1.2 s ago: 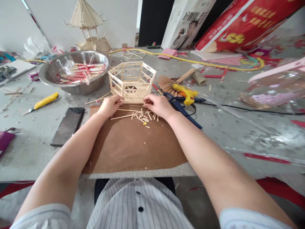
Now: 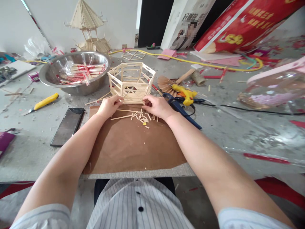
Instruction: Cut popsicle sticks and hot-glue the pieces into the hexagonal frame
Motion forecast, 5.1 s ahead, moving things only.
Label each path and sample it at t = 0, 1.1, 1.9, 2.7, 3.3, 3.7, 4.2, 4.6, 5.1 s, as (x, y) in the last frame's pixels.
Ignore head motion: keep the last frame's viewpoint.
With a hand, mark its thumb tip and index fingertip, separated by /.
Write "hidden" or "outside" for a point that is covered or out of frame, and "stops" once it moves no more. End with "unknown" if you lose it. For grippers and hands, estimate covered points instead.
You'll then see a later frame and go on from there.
yellow hot glue gun: (186, 93) (186, 93) (186, 93) (182, 90) (184, 93) (199, 78) (170, 85) (139, 106) (137, 105)
left hand: (120, 103)/(122, 99) (120, 104)/(119, 102) (120, 103)/(120, 104) (115, 104)/(119, 102) (113, 102)/(117, 100) stops
right hand: (143, 107)/(141, 103) (140, 103)/(141, 106) (139, 103)/(140, 107) (176, 97)/(178, 97) (184, 95)/(190, 95) (201, 84)/(199, 84) (159, 101)/(157, 93) (136, 115)/(137, 114) (134, 114)/(134, 111)

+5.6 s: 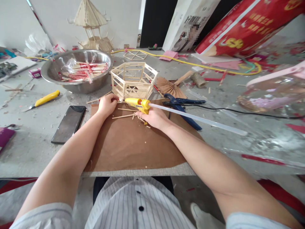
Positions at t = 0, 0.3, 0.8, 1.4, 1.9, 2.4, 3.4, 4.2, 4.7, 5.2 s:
yellow hot glue gun: (140, 104) (140, 104) (140, 104) (142, 101) (142, 99) (143, 98) stops
left hand: (115, 101)/(119, 100) (115, 101)/(119, 100) (115, 101)/(119, 100) (115, 101)/(119, 100) (115, 102)/(119, 100) (115, 102)/(119, 100) (116, 102)/(119, 100) (115, 104)/(116, 106) (128, 113)/(129, 104) (129, 115)/(128, 102)
right hand: (136, 113)/(136, 109) (136, 113)/(136, 109) (136, 113)/(136, 109) (137, 111)/(140, 110) (136, 108)/(139, 110) (136, 107)/(140, 108) (136, 108)/(141, 109) (138, 106)/(142, 108) stops

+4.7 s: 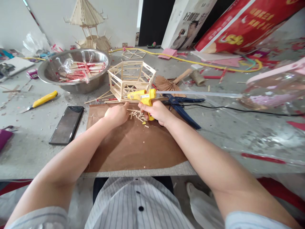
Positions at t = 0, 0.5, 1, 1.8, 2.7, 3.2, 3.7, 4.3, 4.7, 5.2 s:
yellow hot glue gun: (144, 97) (142, 98) (142, 98) (141, 99) (172, 96) (172, 94) (172, 93) (172, 93) stops
left hand: (126, 112)/(128, 104) (127, 114)/(126, 102) (127, 114)/(125, 104) (126, 113)/(125, 105) (129, 114)/(127, 114) (134, 107)/(137, 99) (144, 104)/(140, 102) stops
right hand: (137, 105)/(141, 107) (135, 106)/(140, 108) (135, 107)/(140, 108) (135, 108)/(138, 108) (166, 103)/(172, 106) (166, 103)/(171, 105) (166, 101)/(170, 103) (165, 102)/(169, 104) (165, 103)/(168, 104) (164, 104)/(167, 105)

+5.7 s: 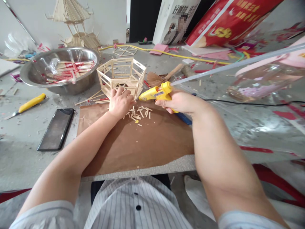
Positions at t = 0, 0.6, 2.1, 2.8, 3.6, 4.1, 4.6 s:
yellow hot glue gun: (158, 94) (158, 94) (174, 86) stops
thin wooden stick: hidden hidden (119, 110) (121, 110) (127, 108) (128, 106) (126, 103)
left hand: (135, 101)/(132, 102) (134, 103)/(132, 102) (94, 101)/(94, 99) (112, 117)/(113, 115) (124, 112)/(124, 108) (124, 109)/(126, 105) (121, 106)/(123, 104)
right hand: (153, 103)/(159, 105) (153, 104)/(158, 104) (172, 82)/(181, 85) (155, 95)/(155, 97) (147, 105)/(146, 107) (140, 111)/(138, 111) (138, 113)/(136, 113)

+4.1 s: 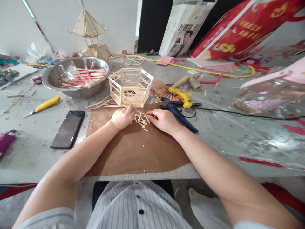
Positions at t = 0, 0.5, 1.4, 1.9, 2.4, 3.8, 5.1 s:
thin wooden stick: (135, 111) (133, 108) (133, 106) (133, 106) (133, 106) (125, 106) (125, 106)
left hand: (133, 113)/(134, 110) (130, 111)/(131, 108) (129, 109)/(131, 106) (129, 109)/(130, 106) (129, 108)/(130, 106) (119, 106)/(120, 105) (120, 106)/(121, 106)
right hand: (148, 116)/(145, 116) (146, 118)/(143, 118) (144, 116)/(142, 108) (143, 116)/(141, 108) (143, 117)/(141, 109) (125, 104)/(125, 105) (125, 103)/(124, 106)

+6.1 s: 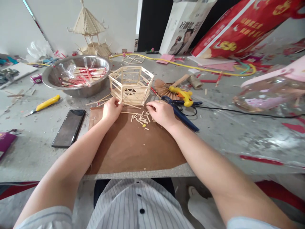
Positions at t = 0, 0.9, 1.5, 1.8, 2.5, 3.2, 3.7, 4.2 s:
chopsticks in red and clear wrapper: (155, 92) (155, 92) (152, 90) (158, 83) (181, 53) (149, 84) (146, 89) (144, 87)
left hand: (120, 104)/(119, 103) (131, 114)/(135, 110) (135, 120)/(130, 120) (134, 119)/(130, 120) (139, 122)/(139, 115) (131, 106)/(129, 111) stops
right hand: (148, 106)/(145, 106) (160, 96)/(157, 97) (154, 89)/(155, 86) (151, 89)/(151, 89) (174, 63)/(165, 70) (155, 99)/(154, 101) (157, 100)/(156, 104) (154, 101)/(150, 102)

